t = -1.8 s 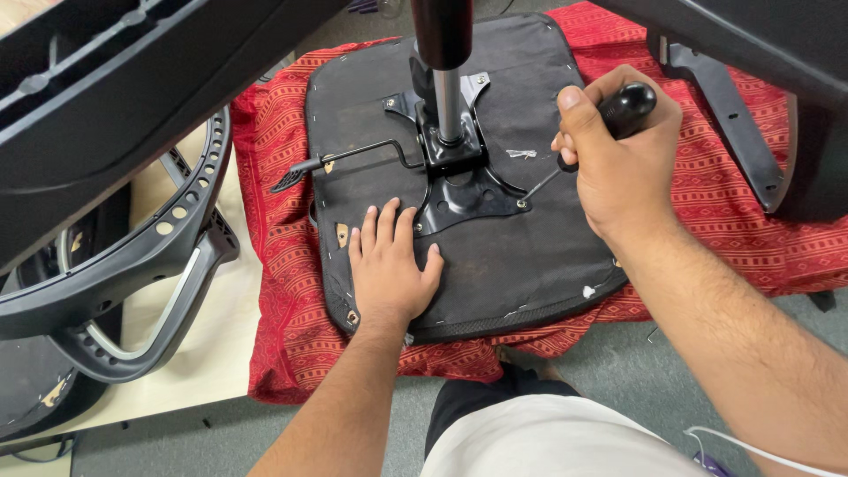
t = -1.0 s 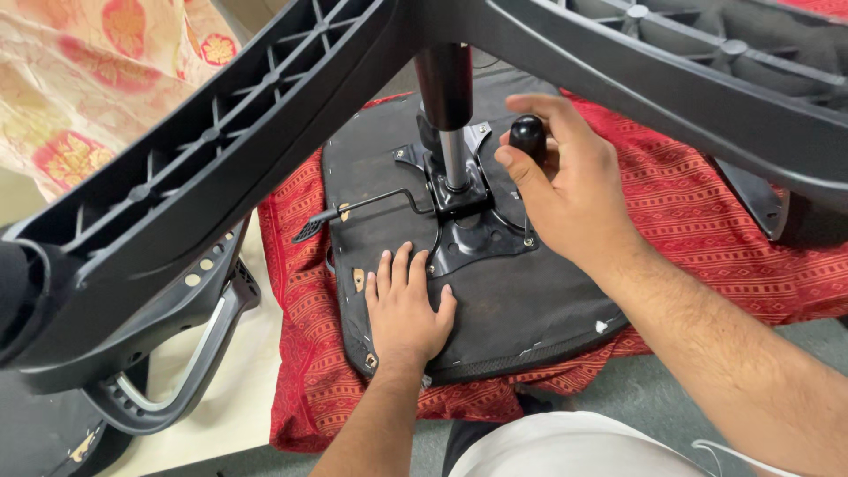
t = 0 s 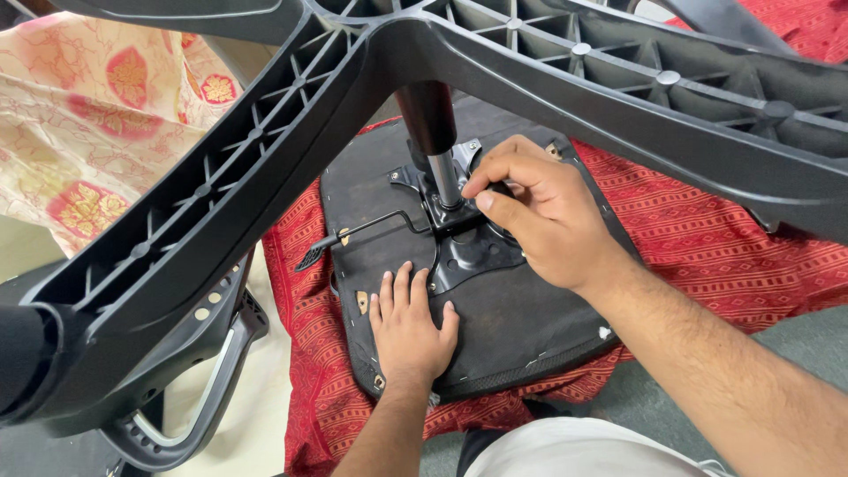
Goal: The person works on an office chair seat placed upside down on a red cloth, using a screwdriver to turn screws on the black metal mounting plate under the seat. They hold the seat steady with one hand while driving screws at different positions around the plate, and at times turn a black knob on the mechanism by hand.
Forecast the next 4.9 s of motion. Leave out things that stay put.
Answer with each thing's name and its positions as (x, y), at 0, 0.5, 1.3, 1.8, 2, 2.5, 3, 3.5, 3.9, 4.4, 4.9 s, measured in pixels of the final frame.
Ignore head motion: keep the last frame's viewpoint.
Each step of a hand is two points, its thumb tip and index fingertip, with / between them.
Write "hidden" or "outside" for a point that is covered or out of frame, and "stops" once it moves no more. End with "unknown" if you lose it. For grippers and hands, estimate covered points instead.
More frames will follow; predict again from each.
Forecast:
black-handled screwdriver: (514, 201) (520, 200) (536, 184) (516, 192) (513, 195) (520, 188) (521, 189) (512, 194) (508, 198) (515, 201) (530, 192)
small metal screw: (525, 251) (524, 251) (521, 256) (514, 258) (506, 264) (509, 262) (507, 262) (502, 265) (501, 264) (498, 268) (504, 261)
right hand: (484, 200)/(472, 195) (506, 165)/(496, 181) (542, 119)/(516, 140) (513, 136)/(508, 136) (515, 136)/(507, 135) (539, 123)/(518, 128) (508, 132)/(515, 126) (527, 144)/(505, 136) (532, 141)/(506, 151) (518, 144)/(518, 140) (551, 122)/(540, 131)

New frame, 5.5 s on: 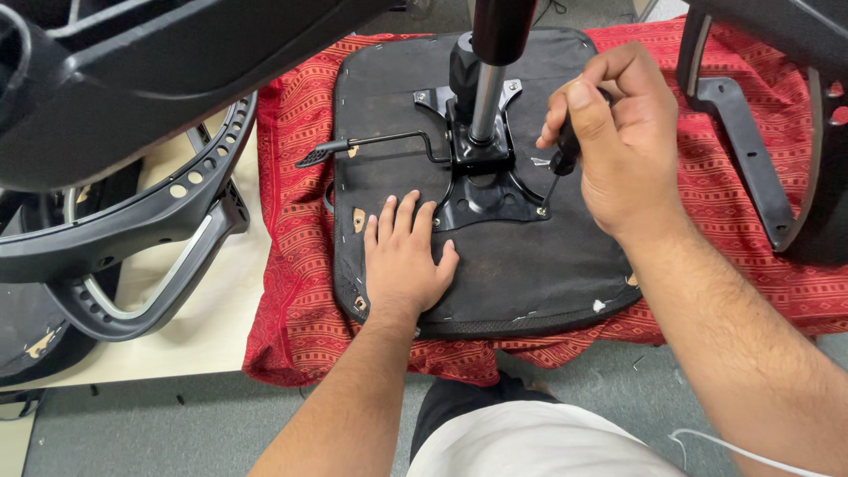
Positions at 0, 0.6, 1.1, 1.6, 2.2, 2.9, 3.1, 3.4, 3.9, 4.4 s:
black-handled screwdriver: (566, 152) (580, 144) (574, 143) (581, 136) (571, 142) (579, 131) (578, 134) (576, 137) (579, 130) (578, 144)
right hand: (575, 86)/(583, 100) (608, 69)/(607, 82) (613, 70)/(581, 92) (624, 52)/(605, 69) (559, 83)/(567, 83) (618, 60)/(593, 62) (619, 74)/(596, 80) (591, 61)/(583, 89) (612, 51)/(587, 66) (616, 61)/(589, 76)

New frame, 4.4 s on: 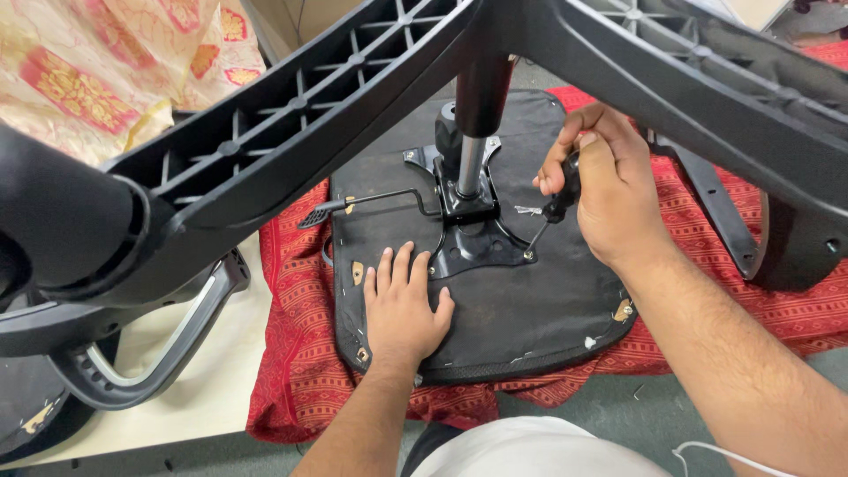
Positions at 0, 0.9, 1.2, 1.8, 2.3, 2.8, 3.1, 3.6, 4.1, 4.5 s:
black-handled screwdriver: (560, 200) (539, 217) (557, 215) (555, 212) (589, 206) (558, 206) (557, 206) (571, 215) (582, 212) (574, 217)
small metal screw: (527, 254) (534, 265) (553, 260) (534, 249) (544, 241) (541, 249) (539, 251) (536, 252) (528, 261) (528, 259)
left hand: (445, 293)/(422, 253) (450, 296)/(427, 257) (452, 298)/(430, 260) (441, 288)/(421, 270) (428, 280)/(417, 274) stops
right hand: (586, 130)/(565, 144) (523, 159)/(516, 195) (544, 163)/(536, 201) (565, 159)/(544, 197) (617, 148)/(585, 185) (576, 140)/(551, 176) (585, 131)/(547, 180) (555, 198)/(555, 207) (568, 176)/(576, 194) (553, 194)/(563, 203)

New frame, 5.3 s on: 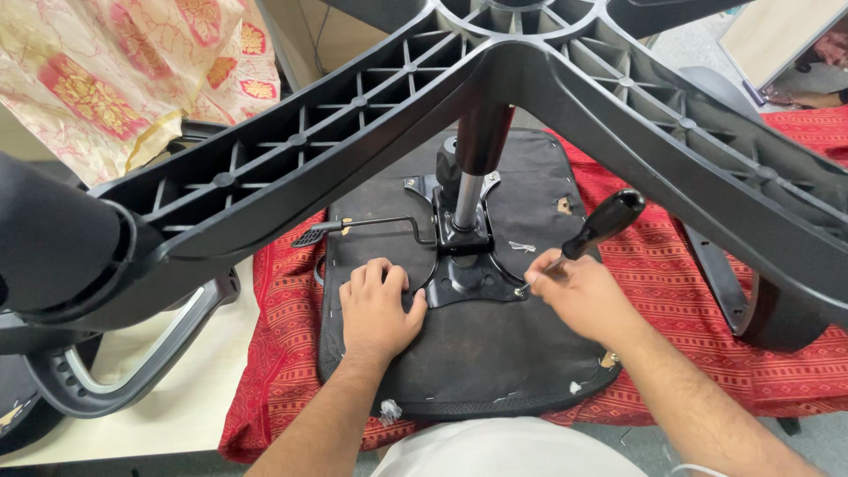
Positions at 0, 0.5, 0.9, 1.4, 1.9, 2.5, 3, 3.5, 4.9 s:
black-handled screwdriver: (583, 240) (590, 251) (599, 252) (592, 255) (587, 251) (580, 255) (576, 257) (572, 233) (575, 236)
left hand: (420, 296)/(403, 289) (421, 298)/(404, 292) (421, 296)/(403, 291) (423, 295)/(405, 289) (423, 296)/(405, 289) (421, 295)/(403, 289) (422, 289)/(406, 280) (624, 238)/(608, 180) (623, 234)/(616, 215)
right hand: (533, 277)/(534, 284) (525, 282)/(525, 294) (528, 278)/(523, 290) (523, 278)/(521, 285) (523, 278)/(522, 289) (518, 278)/(520, 284) (518, 280)/(519, 285) (526, 271)/(520, 240) (539, 287)/(530, 276)

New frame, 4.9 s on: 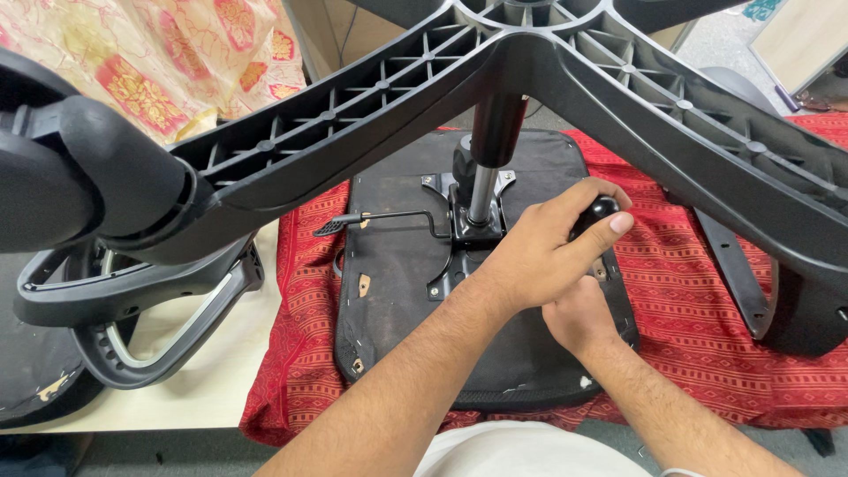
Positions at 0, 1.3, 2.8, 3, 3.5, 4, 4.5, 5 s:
black-handled screwdriver: (583, 231) (573, 227) (580, 231) (589, 234) (596, 236) (589, 232) (586, 224) (565, 226)
left hand: (626, 222)/(621, 206) (617, 222)/(585, 200) (637, 196)/(627, 229) (650, 207)/(641, 227) (628, 180)/(640, 224) (636, 228)/(582, 217) (648, 200)/(636, 218) (596, 182)/(593, 224)
right hand: (548, 283)/(539, 273) (529, 288)/(532, 279) (527, 294)/(532, 286) (529, 292)/(535, 278) (528, 294)/(538, 292) (525, 289)/(531, 286) (526, 294)/(534, 299) (531, 294)/(539, 281)

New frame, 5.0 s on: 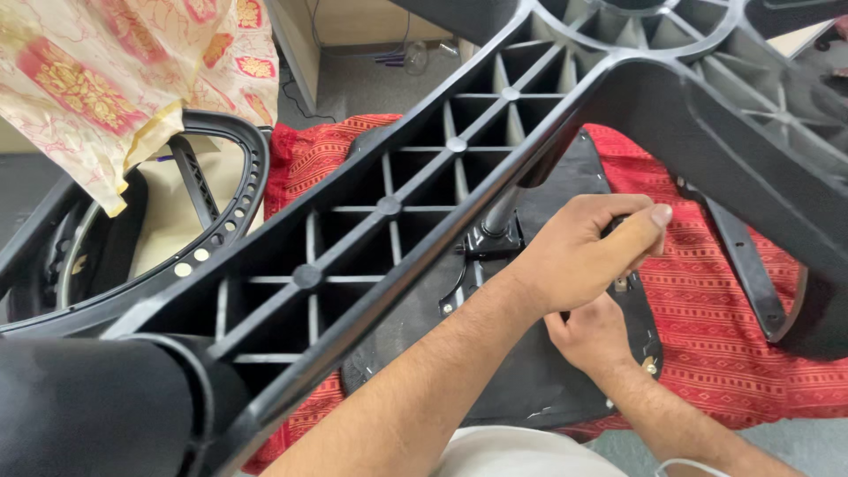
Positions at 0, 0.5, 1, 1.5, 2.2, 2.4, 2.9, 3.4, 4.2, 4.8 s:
black-handled screwdriver: (599, 244) (613, 266) (621, 245) (639, 278) (600, 258) (602, 261) (584, 242) (596, 241) (619, 251) (627, 239)
left hand: (666, 216)/(652, 258) (696, 266)/(683, 281) (700, 239)/(691, 259) (735, 273)/(703, 286) (664, 248)/(649, 272) (668, 251)/(651, 274) (639, 228)/(631, 253) (653, 228)/(646, 250) (699, 232)/(687, 256) (663, 184)/(672, 230)
right hand: (547, 305)/(554, 291) (543, 305)/(546, 279) (534, 303)/(545, 268) (537, 304)/(552, 278) (539, 303)/(554, 284) (538, 303)/(553, 278) (545, 304)/(569, 282) (541, 306)/(565, 280) (545, 311)/(559, 281) (548, 308)/(559, 301)

